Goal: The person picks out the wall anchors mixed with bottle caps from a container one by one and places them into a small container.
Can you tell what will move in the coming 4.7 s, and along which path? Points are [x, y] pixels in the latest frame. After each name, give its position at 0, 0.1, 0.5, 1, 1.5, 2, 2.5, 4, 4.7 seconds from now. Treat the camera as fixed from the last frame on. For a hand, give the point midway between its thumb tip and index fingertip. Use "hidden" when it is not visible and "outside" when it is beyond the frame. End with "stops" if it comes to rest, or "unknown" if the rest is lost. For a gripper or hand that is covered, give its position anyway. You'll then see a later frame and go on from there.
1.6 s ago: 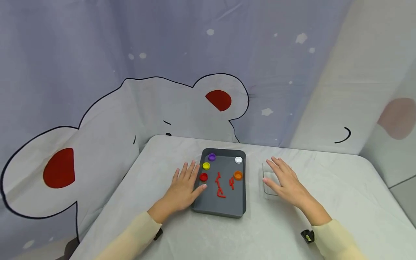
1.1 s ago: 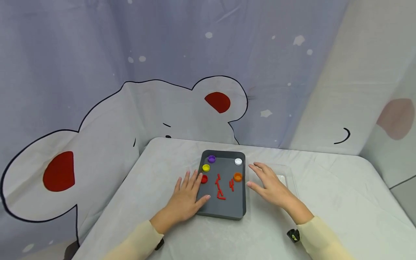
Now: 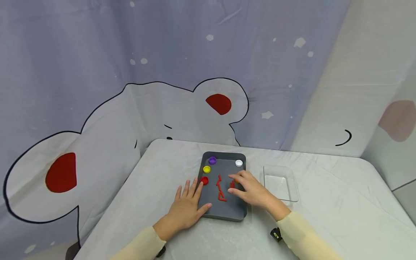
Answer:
red wall anchor: [222, 194] [222, 194] [222, 194] [221, 193] [221, 194] [222, 193] [221, 193] [231, 180] [254, 172]
right hand: [226, 183] [225, 184] [220, 191] [219, 193] [219, 192] [219, 193] [219, 193] [229, 181] [252, 172]

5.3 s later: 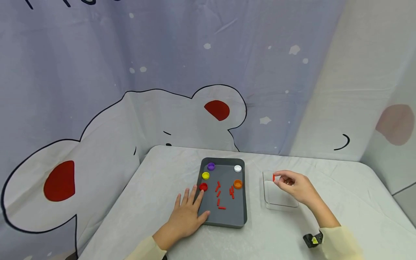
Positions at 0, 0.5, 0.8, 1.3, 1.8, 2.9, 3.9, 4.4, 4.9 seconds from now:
red wall anchor: [274, 178] [268, 194] stops
right hand: [271, 179] [274, 176] [264, 178] [247, 182] [234, 186] [221, 204] stops

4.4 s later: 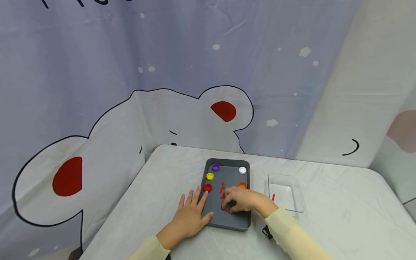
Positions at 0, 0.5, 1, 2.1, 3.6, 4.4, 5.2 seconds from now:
red wall anchor: [226, 209] [227, 208] [233, 193] [259, 186] [280, 200] stops
right hand: [224, 209] [224, 206] [230, 193] [257, 186] [282, 184] [250, 190] [231, 195]

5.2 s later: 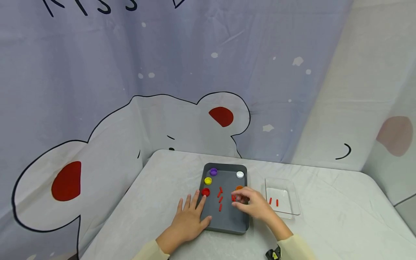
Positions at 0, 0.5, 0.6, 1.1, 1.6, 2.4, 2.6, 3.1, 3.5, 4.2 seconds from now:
red wall anchor: [220, 207] [220, 207] [220, 207] [220, 207] [221, 207] [220, 207] [220, 206] [222, 199] [233, 195] [247, 191]
right hand: [229, 198] [221, 203] [220, 205] [219, 208] [219, 208] [217, 209] [217, 208] [221, 199] [230, 196] [244, 192]

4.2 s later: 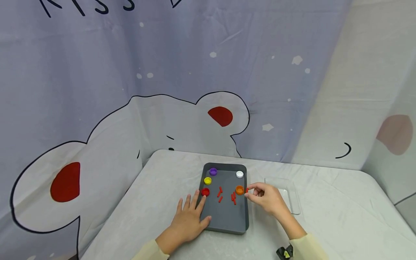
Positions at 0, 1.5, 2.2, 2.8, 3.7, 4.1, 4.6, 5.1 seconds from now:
red wall anchor: [246, 191] [273, 182] [268, 191] stops
right hand: [243, 192] [269, 183] [258, 180] [237, 184] [222, 194] [219, 199] stops

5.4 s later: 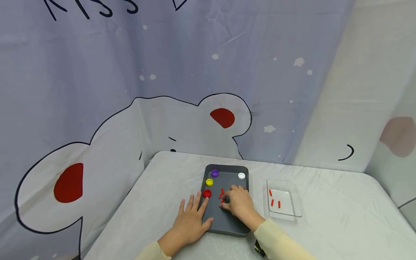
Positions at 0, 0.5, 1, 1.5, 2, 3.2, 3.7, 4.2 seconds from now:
red wall anchor: [222, 201] [222, 200] [225, 198] [230, 197] [239, 193] [262, 188] [275, 186] [279, 183]
right hand: [220, 202] [219, 202] [222, 200] [227, 197] [236, 194] [259, 188] [271, 186] [275, 184]

